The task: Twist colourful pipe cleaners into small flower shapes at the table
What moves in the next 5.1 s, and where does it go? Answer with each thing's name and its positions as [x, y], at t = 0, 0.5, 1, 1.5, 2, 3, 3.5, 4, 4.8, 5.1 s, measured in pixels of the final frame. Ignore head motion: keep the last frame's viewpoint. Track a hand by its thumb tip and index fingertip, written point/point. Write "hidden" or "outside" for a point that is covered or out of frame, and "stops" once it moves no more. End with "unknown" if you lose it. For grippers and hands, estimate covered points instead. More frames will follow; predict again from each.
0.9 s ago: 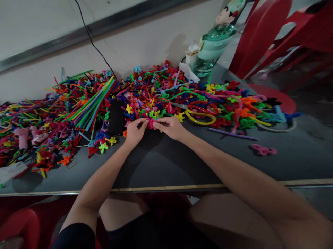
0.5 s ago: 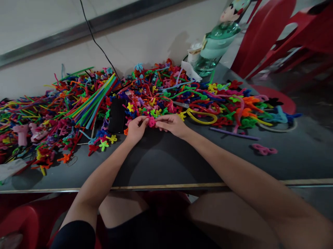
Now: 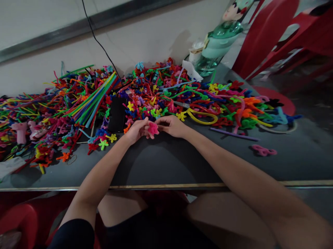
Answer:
pink pipe cleaner flower: [153, 129] [156, 137] [147, 122] [156, 119] [155, 119] [153, 120] [153, 122] [153, 123] [151, 122] [152, 124]
left hand: [149, 116]/[156, 129] [156, 121]/[171, 142] [142, 111]/[153, 113] [156, 122]/[151, 113] [153, 121]/[154, 123] [146, 116]/[151, 120] [149, 117]/[150, 120] [151, 118]/[152, 121] [151, 119]/[150, 119] [153, 120]/[152, 125]
right hand: [153, 128]/[153, 129] [154, 131]/[152, 134] [157, 118]/[152, 114] [155, 117]/[157, 121] [155, 119]/[155, 121] [154, 118]/[153, 119] [152, 121]/[153, 124] [152, 122]/[158, 130] [155, 122]/[155, 122] [154, 123]/[154, 123]

